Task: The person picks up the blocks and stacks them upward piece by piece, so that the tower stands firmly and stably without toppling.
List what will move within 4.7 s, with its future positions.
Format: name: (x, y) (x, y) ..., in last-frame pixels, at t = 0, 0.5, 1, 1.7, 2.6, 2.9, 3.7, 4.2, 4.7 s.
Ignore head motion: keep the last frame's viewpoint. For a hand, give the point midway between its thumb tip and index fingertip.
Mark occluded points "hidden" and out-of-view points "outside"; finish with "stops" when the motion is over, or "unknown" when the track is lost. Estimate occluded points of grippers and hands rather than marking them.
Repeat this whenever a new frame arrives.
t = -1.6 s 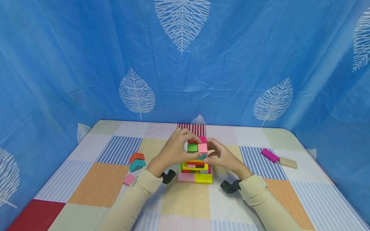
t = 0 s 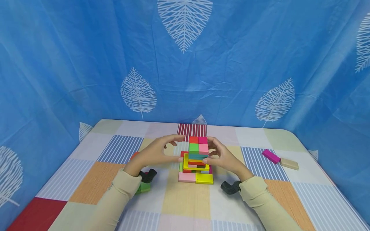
pink square block: (131, 179) (131, 179) (131, 179) (129, 176) (164, 143) (177, 137) (193, 137) stops
left hand: (185, 148) (157, 168) (134, 180) (127, 178) (163, 144) (177, 138) (194, 138) (194, 138) (189, 137)

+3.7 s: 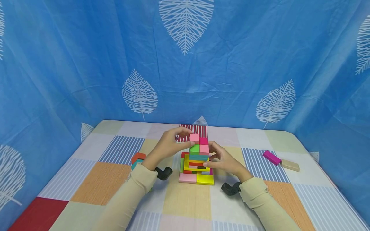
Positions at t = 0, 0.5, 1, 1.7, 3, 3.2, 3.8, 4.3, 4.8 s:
red square block: (146, 177) (146, 177) (146, 177) (146, 177) (152, 178) (154, 177) (164, 167) (176, 143) (194, 134)
left hand: (195, 139) (195, 139) (190, 138) (167, 160) (150, 180) (153, 180) (163, 168) (175, 144) (193, 135)

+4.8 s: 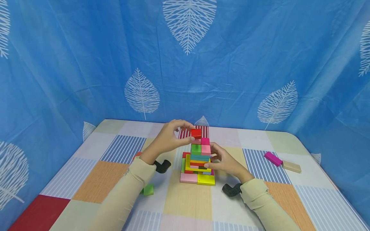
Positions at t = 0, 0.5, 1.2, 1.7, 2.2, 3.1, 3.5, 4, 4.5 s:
red square block: (196, 133) (206, 136) (206, 139) stops
left hand: (195, 135) (206, 137) (205, 140) (200, 137) (197, 140) (187, 139) (168, 156) (152, 191) (154, 192)
right hand: (204, 155) (204, 155) (204, 155) (212, 143) (211, 140) (210, 141) (207, 148) stops

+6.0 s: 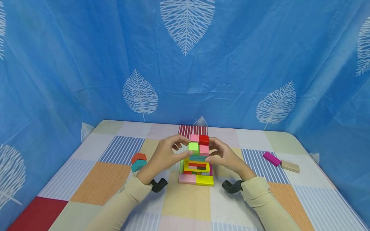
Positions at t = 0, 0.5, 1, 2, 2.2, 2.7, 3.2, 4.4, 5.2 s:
green square block: (138, 188) (138, 188) (138, 188) (142, 189) (153, 181) (179, 149) (202, 144) (205, 147) (205, 148)
left hand: (192, 149) (192, 147) (171, 171) (142, 192) (154, 185) (179, 152) (202, 147) (194, 142) (196, 145)
right hand: (205, 150) (205, 150) (205, 150) (205, 150) (205, 150) (205, 150) (205, 150) (207, 143) (248, 133)

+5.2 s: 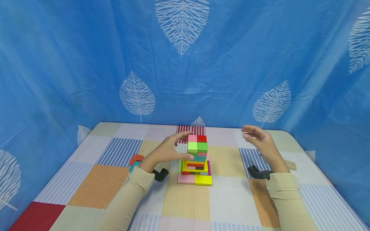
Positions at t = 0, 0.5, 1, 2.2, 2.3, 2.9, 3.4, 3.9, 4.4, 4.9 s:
magenta rectangular block: (269, 157) (269, 157) (270, 157) (234, 135) (230, 134) (205, 134) (197, 136) stops
right hand: (245, 132) (275, 148) (277, 162) (239, 138) (236, 138) (212, 135) (205, 136) (217, 136) (258, 133) (295, 142)

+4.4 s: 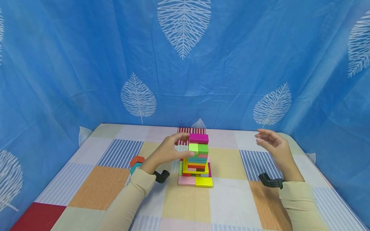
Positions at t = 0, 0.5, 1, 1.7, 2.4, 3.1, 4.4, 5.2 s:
plain wooden rectangular block: (288, 166) (288, 166) (288, 166) (282, 161) (262, 148) (243, 144) (201, 148) (198, 147)
right hand: (259, 135) (296, 144) (295, 161) (288, 163) (269, 150) (249, 147) (209, 149) (208, 142)

